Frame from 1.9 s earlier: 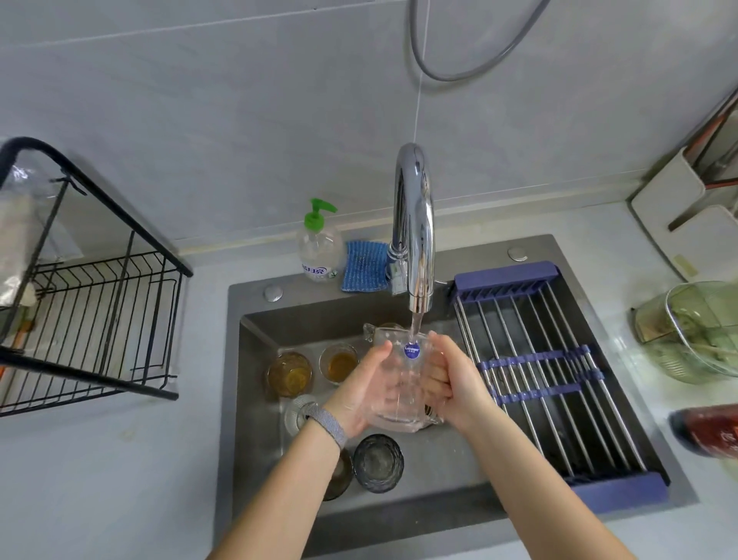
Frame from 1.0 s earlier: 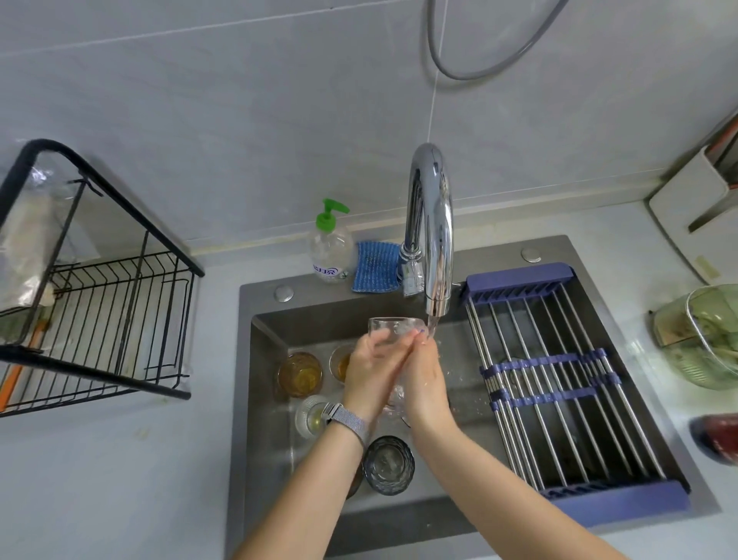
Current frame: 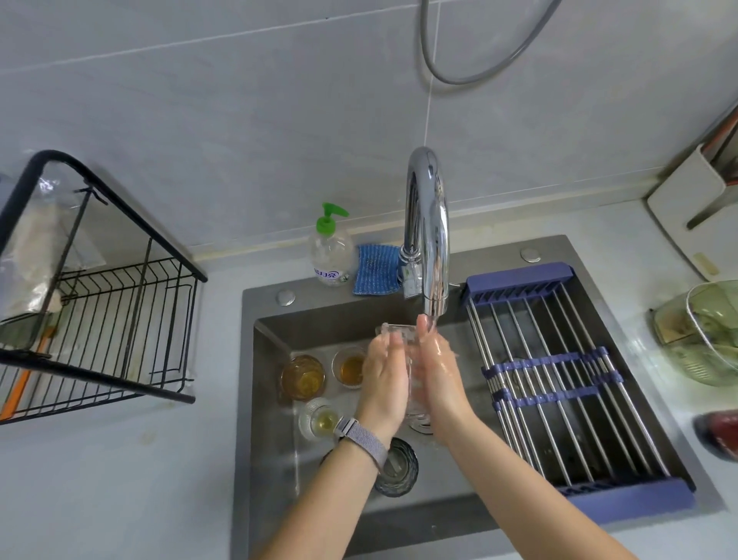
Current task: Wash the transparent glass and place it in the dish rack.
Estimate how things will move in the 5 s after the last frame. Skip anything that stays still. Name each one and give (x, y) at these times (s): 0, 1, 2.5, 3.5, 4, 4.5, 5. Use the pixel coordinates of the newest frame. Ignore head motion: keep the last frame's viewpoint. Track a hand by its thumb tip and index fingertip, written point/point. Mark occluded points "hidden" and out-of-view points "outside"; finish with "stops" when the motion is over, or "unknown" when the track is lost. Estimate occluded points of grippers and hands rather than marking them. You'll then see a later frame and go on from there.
transparent glass mug: (404, 367) (393, 364) (417, 389) (422, 369) (412, 356) (420, 363) (394, 353)
left hand: (404, 326)/(406, 331) (358, 358)/(376, 350) (386, 329)/(410, 344) (393, 353)/(416, 353) (407, 393)/(367, 393) (411, 392)/(386, 399) (391, 388)/(348, 387)
right hand: (412, 317)/(404, 326) (413, 317)/(412, 315) (427, 349)/(388, 363) (405, 362)/(443, 322) (407, 398)/(410, 382) (426, 424)/(379, 392) (423, 359)/(416, 350)

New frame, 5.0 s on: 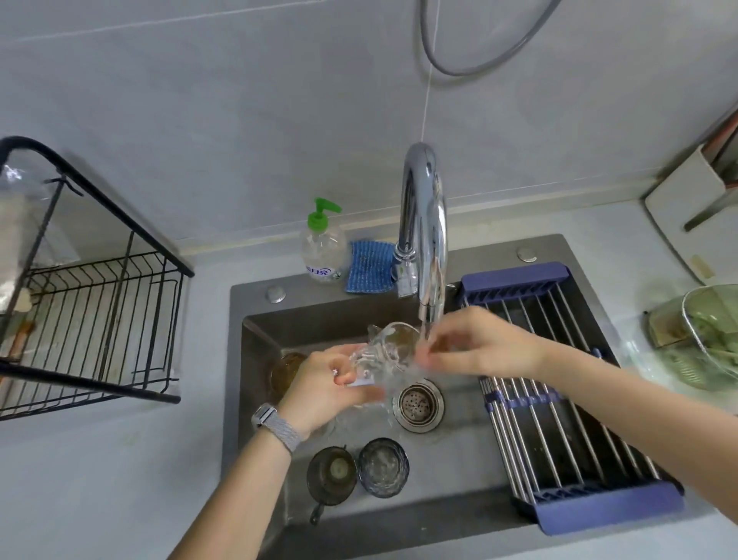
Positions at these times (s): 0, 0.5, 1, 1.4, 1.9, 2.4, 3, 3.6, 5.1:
transparent glass mug: (386, 356) (391, 357) (394, 366) (379, 380) (356, 375) (376, 369) (419, 401) hidden (196, 504)
left hand: (382, 391)/(338, 391) (376, 334)/(368, 326) (373, 339)/(385, 353) (356, 361)/(375, 376) (337, 363)/(356, 375) (355, 353)/(380, 368) (362, 391)/(378, 404) (375, 402)/(393, 416) outside/(89, 548)
right hand: (417, 364)/(409, 353) (401, 387)/(392, 373) (400, 363)/(413, 377) (415, 388)/(398, 384) (438, 328)/(431, 313) (442, 292)/(438, 282) (425, 361)/(403, 379) unknown

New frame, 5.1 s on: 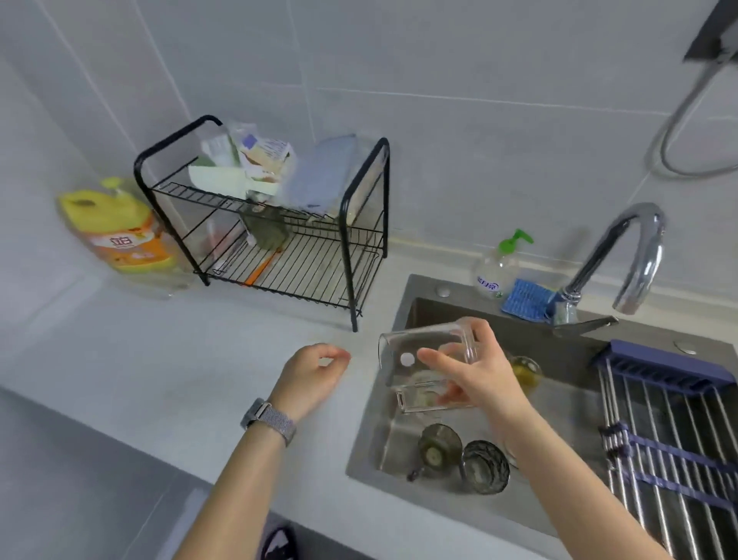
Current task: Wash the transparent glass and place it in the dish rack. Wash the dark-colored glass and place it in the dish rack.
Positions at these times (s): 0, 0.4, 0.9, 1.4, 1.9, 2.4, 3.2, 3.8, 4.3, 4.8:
transparent glass mug: (424, 361) (264, 319) (289, 243) (300, 237) (294, 233) (297, 242) stops
dark textured glass: (484, 466) (484, 466) (484, 466) (484, 466) (484, 466) (484, 466) (484, 466) (484, 466) (484, 466) (512, 449)
left hand: (352, 353)/(354, 357) (196, 323)/(202, 327) (191, 297)/(193, 297) (202, 291)/(209, 295) (208, 290)/(216, 294) (231, 296)/(236, 292) (430, 385)/(437, 383) (450, 408)/(458, 406) (471, 423)/(479, 414) (480, 433)/(485, 421)
right hand: (419, 351)/(447, 323) (234, 301)/(274, 293) (261, 230)/(273, 247) (266, 233)/(283, 240) (267, 233)/(287, 232) (287, 287)/(305, 273) (502, 426)/(506, 415) (519, 474)/(525, 446) (498, 515)/(482, 432) (511, 479)/(506, 424)

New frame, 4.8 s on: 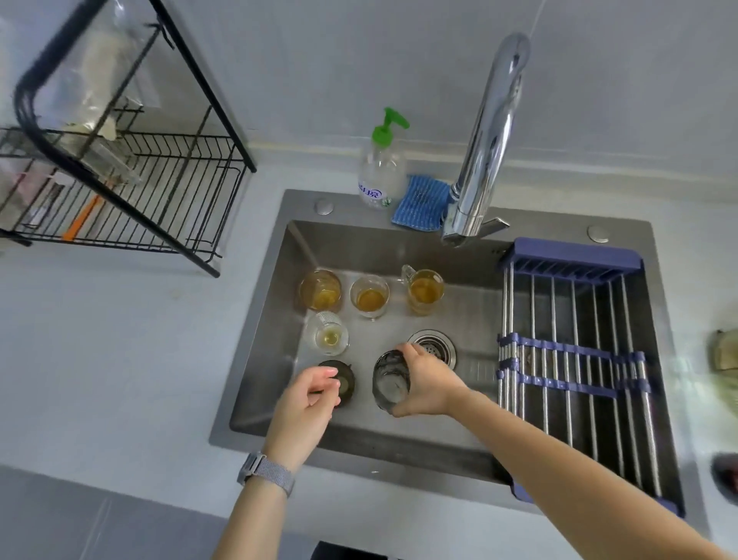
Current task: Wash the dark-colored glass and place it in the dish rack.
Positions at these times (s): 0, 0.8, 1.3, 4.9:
dark textured glass: (394, 380) (416, 318) (432, 310) (410, 281)
left hand: (336, 384)/(339, 371) (439, 364)/(414, 307) (447, 354)/(432, 307) (427, 330)/(411, 254)
right hand: (388, 413)/(395, 351) (477, 229)/(483, 215) (496, 261)/(506, 254) (394, 297)/(408, 303)

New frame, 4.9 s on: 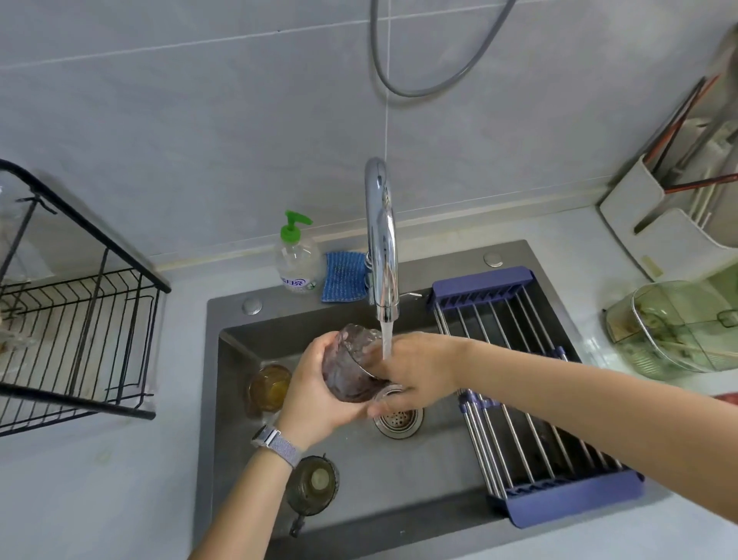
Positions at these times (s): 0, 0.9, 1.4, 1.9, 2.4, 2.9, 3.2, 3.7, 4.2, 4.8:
dark textured glass: (355, 364) (363, 362) (358, 363) (367, 368) (359, 363) (360, 368) (359, 375) (364, 370) (368, 374) (368, 380)
left hand: (385, 405)/(349, 335) (386, 400)/(362, 335) (389, 401)/(356, 336) (397, 414)/(363, 339) (376, 405)/(352, 328) (340, 333)/(365, 342) (335, 333)/(351, 343) (350, 347)/(357, 340) (351, 340)/(385, 363) (353, 346)/(379, 366)
right hand: (346, 389)/(361, 382) (344, 366)/(356, 369) (332, 372)/(367, 383) (341, 387)/(376, 391) (345, 363)/(374, 385) (344, 429)/(358, 398) (367, 450)/(364, 398) (348, 364)/(342, 381) (340, 427)/(346, 413) (374, 457)/(380, 399)

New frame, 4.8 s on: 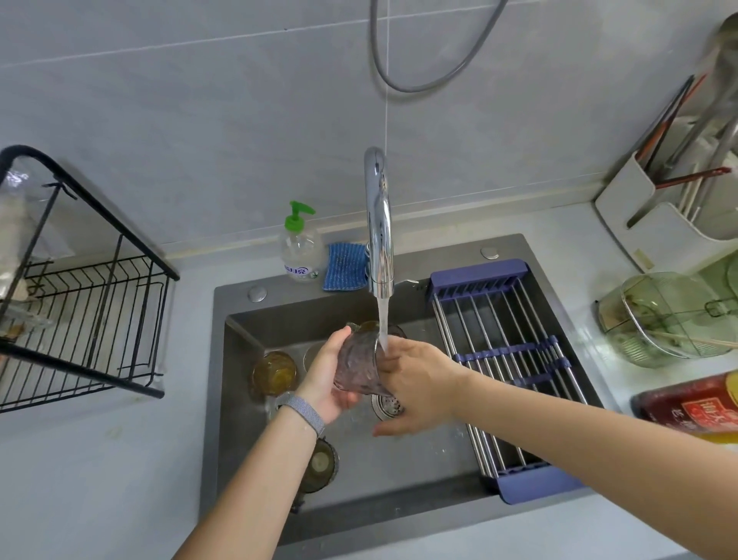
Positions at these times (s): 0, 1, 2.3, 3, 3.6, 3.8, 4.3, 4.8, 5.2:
dark textured glass: (367, 360) (382, 372) (373, 368) (374, 358) (366, 351) (360, 336) (386, 375) (389, 371) (384, 353)
left hand: (352, 328)/(377, 349) (361, 337)/(380, 351) (374, 343)/(389, 355) (354, 325)/(373, 351) (336, 335)/(368, 349) (325, 330)/(363, 335) (349, 347)/(366, 361) (362, 325)/(395, 342) (399, 332)/(381, 335)
right hand: (370, 430)/(377, 379) (385, 369)/(402, 374) (383, 374)/(381, 356) (380, 366)/(377, 341) (395, 335)/(382, 341) (376, 373)/(375, 348) (367, 357)/(371, 350) (386, 340)/(374, 349) (413, 318)/(391, 340)

